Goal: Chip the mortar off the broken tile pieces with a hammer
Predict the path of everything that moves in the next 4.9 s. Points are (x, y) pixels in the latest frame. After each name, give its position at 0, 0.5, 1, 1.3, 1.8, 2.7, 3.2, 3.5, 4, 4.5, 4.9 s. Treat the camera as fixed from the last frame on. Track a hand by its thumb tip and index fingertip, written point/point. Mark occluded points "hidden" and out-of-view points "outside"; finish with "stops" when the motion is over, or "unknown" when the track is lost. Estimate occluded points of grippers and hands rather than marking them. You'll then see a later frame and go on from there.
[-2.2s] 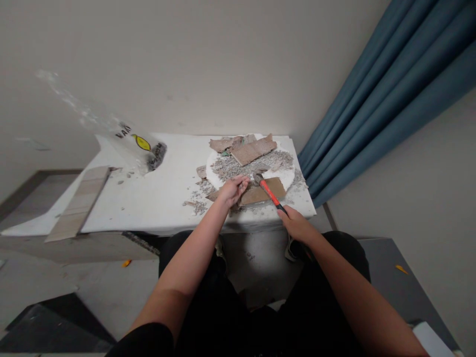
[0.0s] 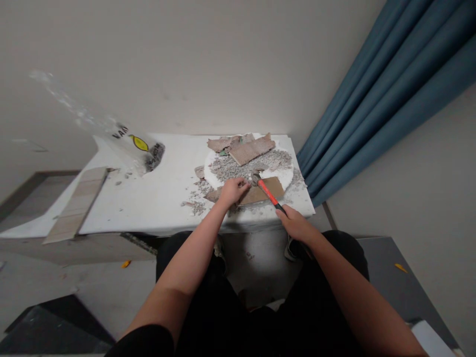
left hand: (249, 185)/(246, 189) (249, 185)/(246, 189) (249, 186)/(245, 190) (249, 185)/(246, 190) (250, 187)/(246, 191) (241, 182)/(242, 182) (236, 178)/(238, 173) (239, 181)/(242, 173) (243, 177)/(238, 177) (246, 177)/(237, 180) (250, 180)/(235, 182)

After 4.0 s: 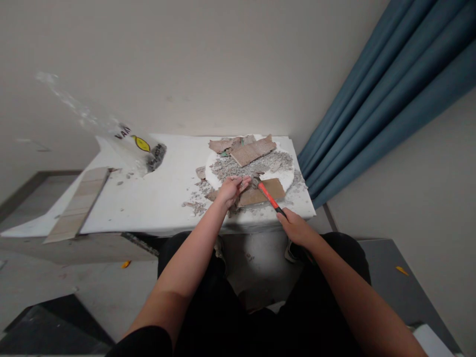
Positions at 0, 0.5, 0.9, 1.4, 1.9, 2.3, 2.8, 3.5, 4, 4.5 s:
left hand: (244, 178)/(239, 178) (247, 178)/(238, 181) (251, 181)/(236, 183) (252, 184)/(242, 186) (244, 184)/(240, 185) (248, 183)/(242, 185) (250, 185)/(248, 186) (252, 185)/(249, 186) (251, 187)/(248, 188) (250, 190)/(246, 189)

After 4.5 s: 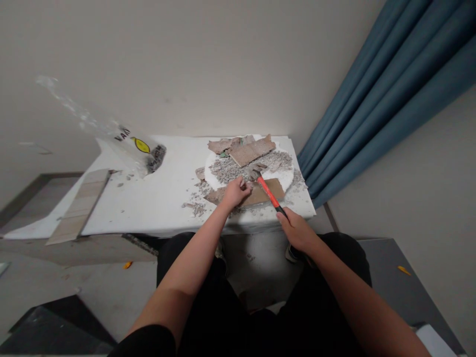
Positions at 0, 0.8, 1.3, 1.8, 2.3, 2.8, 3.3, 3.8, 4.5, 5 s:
left hand: (249, 190)/(246, 189) (242, 179)/(238, 174) (248, 179)/(245, 181) (249, 183)/(248, 185) (253, 189)/(252, 192) (247, 191)/(248, 191) (248, 190)/(248, 188) (251, 190)/(249, 188) (253, 186)/(248, 190) (254, 186)/(249, 190)

